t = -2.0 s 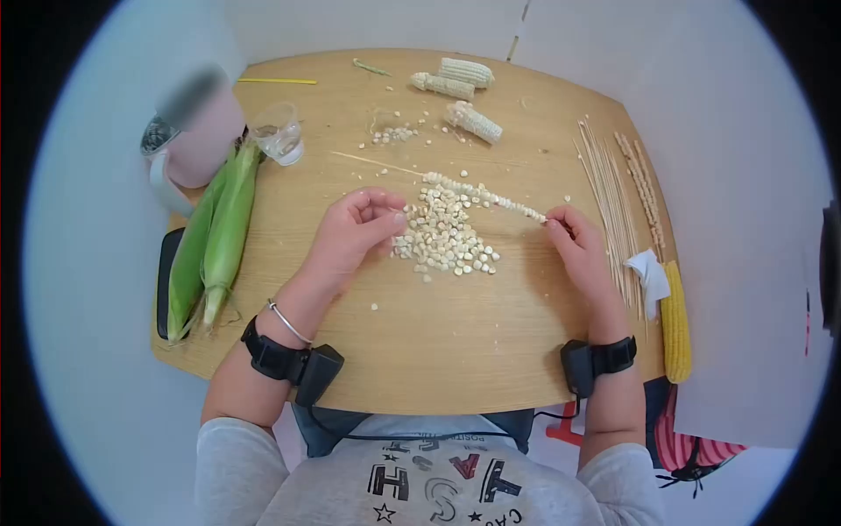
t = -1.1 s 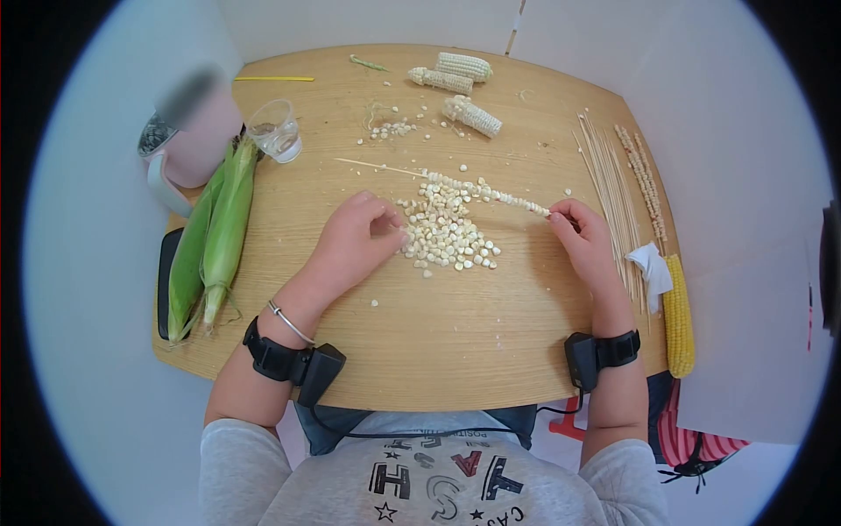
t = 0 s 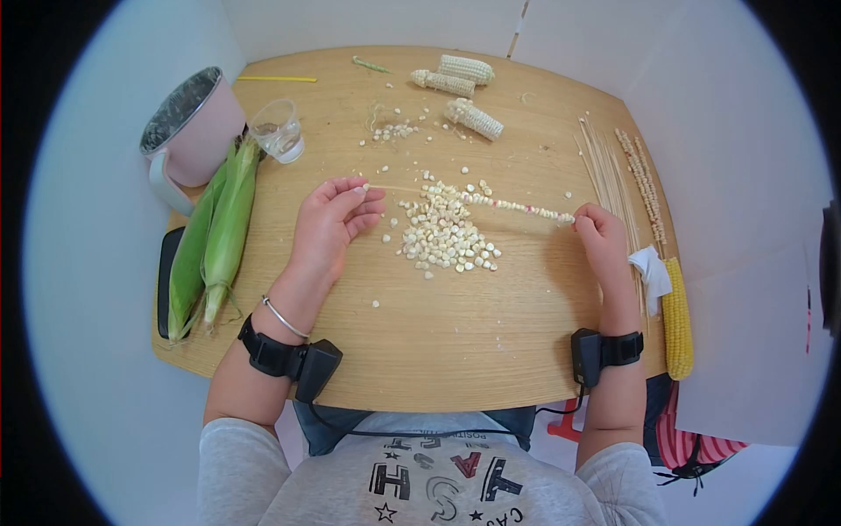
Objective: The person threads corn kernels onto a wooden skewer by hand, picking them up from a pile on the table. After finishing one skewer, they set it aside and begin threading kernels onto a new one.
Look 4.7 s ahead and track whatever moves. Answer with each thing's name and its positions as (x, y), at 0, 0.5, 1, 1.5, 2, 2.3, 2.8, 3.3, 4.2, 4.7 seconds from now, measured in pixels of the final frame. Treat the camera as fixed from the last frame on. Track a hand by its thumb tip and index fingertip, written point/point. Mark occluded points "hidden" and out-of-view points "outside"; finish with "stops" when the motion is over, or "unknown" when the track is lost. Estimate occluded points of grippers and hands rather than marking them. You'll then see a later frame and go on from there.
wooden skewer threaded with corn kernels: (473, 199) (472, 202) (472, 198) (471, 200) (476, 199) (475, 198) (448, 206) (429, 214) (462, 187) (462, 186)
white corn kernel: (364, 187) (364, 192) (361, 187) (361, 186) (369, 188) (368, 181) (396, 199) (407, 210) hidden hidden
left hand: (360, 190)/(363, 183) (359, 189)/(358, 184) (355, 188)/(356, 183) (355, 189)/(356, 184) (362, 190)/(363, 185) (362, 185)/(366, 179) (387, 203)/(392, 191) (401, 215)/(403, 204) (405, 252)/(410, 245) (383, 206)/(388, 199)
right hand: (580, 220)/(578, 225) (579, 220)/(576, 225) (580, 220)/(575, 226) (578, 220)/(573, 225) (581, 220)/(576, 225) (582, 220)/(578, 224) (562, 226)/(557, 232) (542, 234)/(539, 240) (566, 217)/(560, 222) (568, 217)/(562, 223)

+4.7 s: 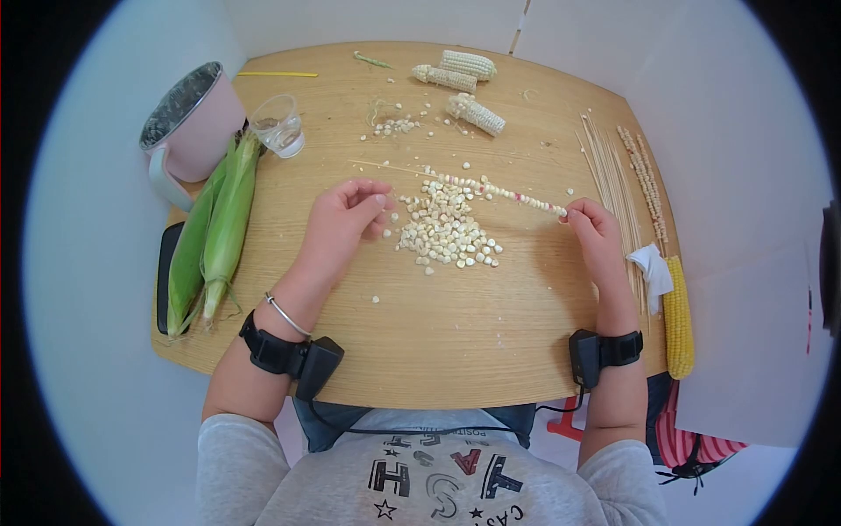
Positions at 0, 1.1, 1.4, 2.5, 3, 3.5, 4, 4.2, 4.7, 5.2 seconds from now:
wooden skewer threaded with corn kernels: (464, 181) (468, 191) (468, 191) (468, 192) (475, 195) (472, 190) (471, 191) (472, 192) (475, 192) (437, 212)
white corn kernel: hidden (354, 180) (355, 178) (355, 183) (365, 184) (360, 167) (360, 169) (362, 170) (365, 173) (408, 209)
left hand: (384, 201)/(389, 194) (356, 183)/(358, 172) (353, 182)/(358, 170) (357, 183)/(363, 175) (361, 186)/(367, 175) (354, 174)/(359, 166) (355, 175)/(360, 166) (357, 177)/(362, 166) (359, 182)/(364, 169) (402, 217)/(408, 205)
right hand: (571, 214)/(564, 219) (577, 215)/(570, 220) (578, 215)/(571, 218) (578, 216)/(570, 220) (580, 215)/(574, 218) (576, 219)/(569, 225) (575, 219)/(569, 225) (576, 219)/(569, 225) (578, 219)/(570, 225) (552, 226)/(547, 234)

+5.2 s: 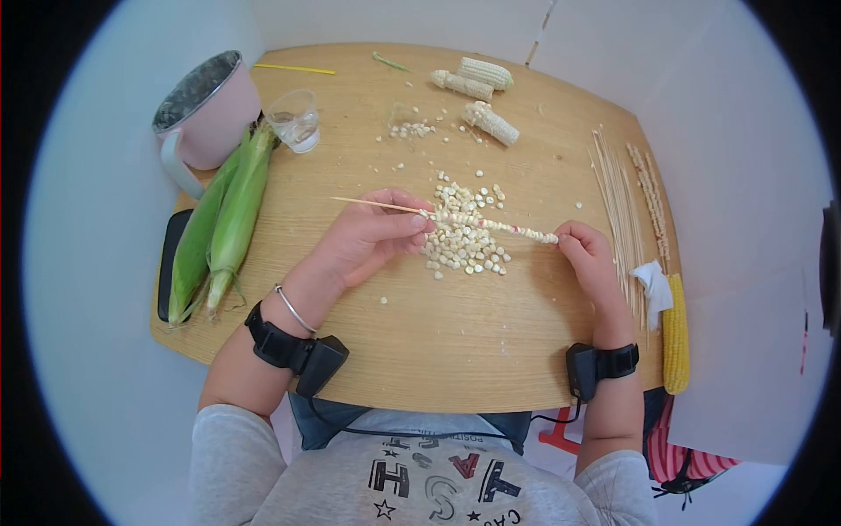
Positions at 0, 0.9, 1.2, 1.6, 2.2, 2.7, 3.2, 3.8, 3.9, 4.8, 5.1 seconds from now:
wooden skewer threaded with corn kernels: (449, 217) (479, 193) (479, 201) (488, 211) (491, 210) (480, 200) (481, 200) (498, 160) (500, 156) (492, 145) (498, 144)
left hand: (418, 220)/(425, 209) (401, 194)/(405, 188) (388, 183)/(395, 192) (390, 186)/(400, 195) (375, 180)/(385, 176) (354, 171)/(370, 168) (358, 172)/(376, 168) (422, 186)/(427, 182) (428, 189)/(431, 184) (443, 195)/(449, 181) (453, 206)/(450, 200)
right hand: (561, 238)/(555, 246) (580, 229)/(575, 231) (575, 237)/(570, 231) (568, 241)/(560, 225) (573, 232)/(574, 213) (568, 227)/(569, 221) (568, 226)/(564, 222) (574, 217)/(567, 216) (577, 215)/(570, 216) (574, 211)/(562, 218) (580, 215)/(568, 222)

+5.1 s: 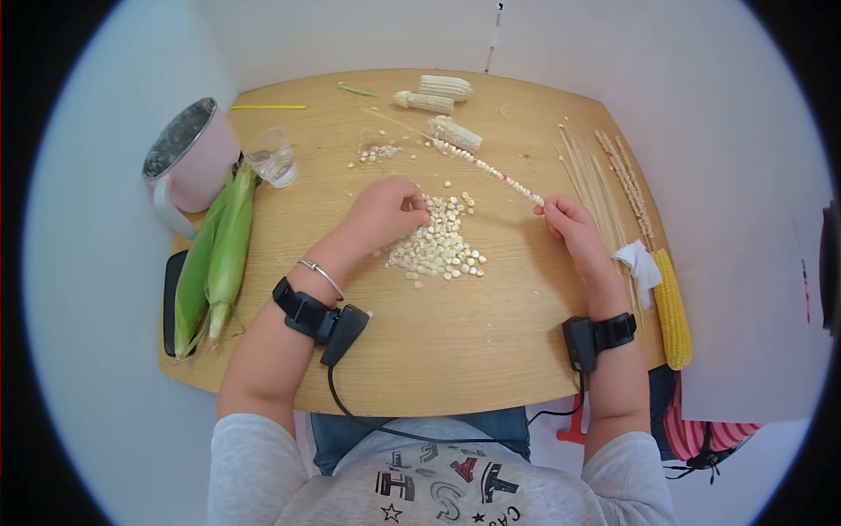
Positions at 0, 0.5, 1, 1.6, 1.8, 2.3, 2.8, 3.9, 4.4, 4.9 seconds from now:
wooden skewer threaded with corn kernels: (459, 153) (461, 179) (464, 192) (467, 192) (465, 197) (465, 195) (464, 195) (463, 195) stops
white corn kernel: hidden (374, 183) (373, 180) (370, 176) (368, 177) (369, 178) (368, 178) hidden (365, 172) (362, 170)
left hand: (424, 218)/(421, 212) (370, 186)/(375, 177) (371, 185)/(376, 175) (362, 177)/(376, 172) stops
right hand: (547, 207)/(538, 215) (555, 208)/(550, 216) (559, 210)/(553, 219) (560, 210)/(555, 221) (559, 212)/(554, 221) (558, 212)/(553, 221) (559, 212)/(554, 220) (557, 214)/(552, 221) stops

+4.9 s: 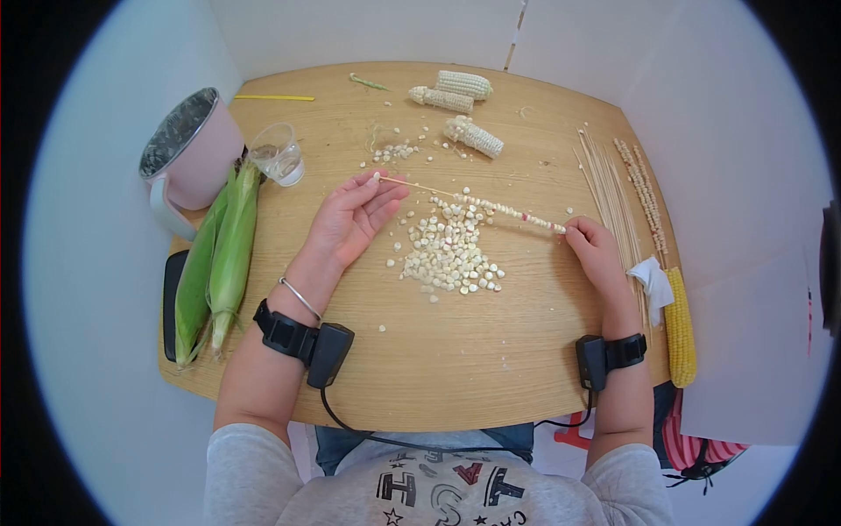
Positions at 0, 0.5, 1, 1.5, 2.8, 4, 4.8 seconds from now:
wooden skewer threaded with corn kernels: (474, 201) (475, 201) (475, 202) (446, 212) (467, 197) (479, 193) (482, 203)
white corn kernel: (377, 175) (379, 176) (378, 175) (422, 207) hidden hidden hidden
left hand: (374, 182)/(384, 174) (374, 182)/(384, 175) (372, 181)/(382, 175) (415, 210)/(425, 200) (435, 236)/(439, 223) (380, 195)/(393, 186) (373, 183)/(384, 177)
right hand: (568, 230)/(565, 238) (569, 230)/(566, 237) (570, 230)/(565, 237) (550, 241)/(547, 247) (567, 226)/(560, 233) (577, 226)/(571, 233) (581, 228)/(574, 233)

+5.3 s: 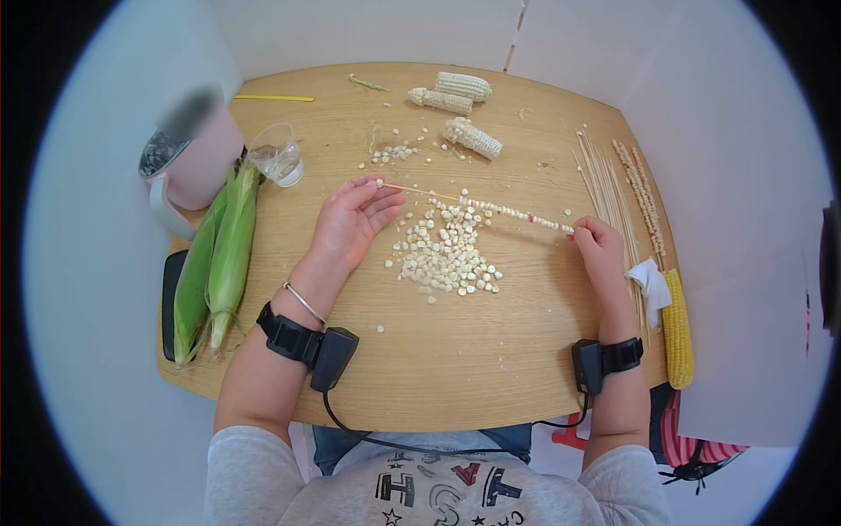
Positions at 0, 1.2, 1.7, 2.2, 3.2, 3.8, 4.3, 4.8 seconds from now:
wooden skewer threaded with corn kernels: (481, 204) (482, 206) (482, 205) (452, 212) (486, 189) (490, 188) (501, 186) (499, 184)
white corn kernel: (380, 183) (386, 185) (385, 183) (416, 203) hidden hidden hidden hidden
left hand: (373, 184)/(380, 179) (381, 186)/(386, 181) (382, 187)/(388, 178) (411, 207)/(416, 199) (405, 222)/(414, 210) (411, 219)/(405, 220) (404, 218)/(410, 202) (404, 210)/(400, 204)
right hand: (580, 231)/(573, 235) (576, 231)/(571, 236) (576, 231)/(570, 235) (554, 238)/(551, 243) (573, 225)/(566, 229) stops

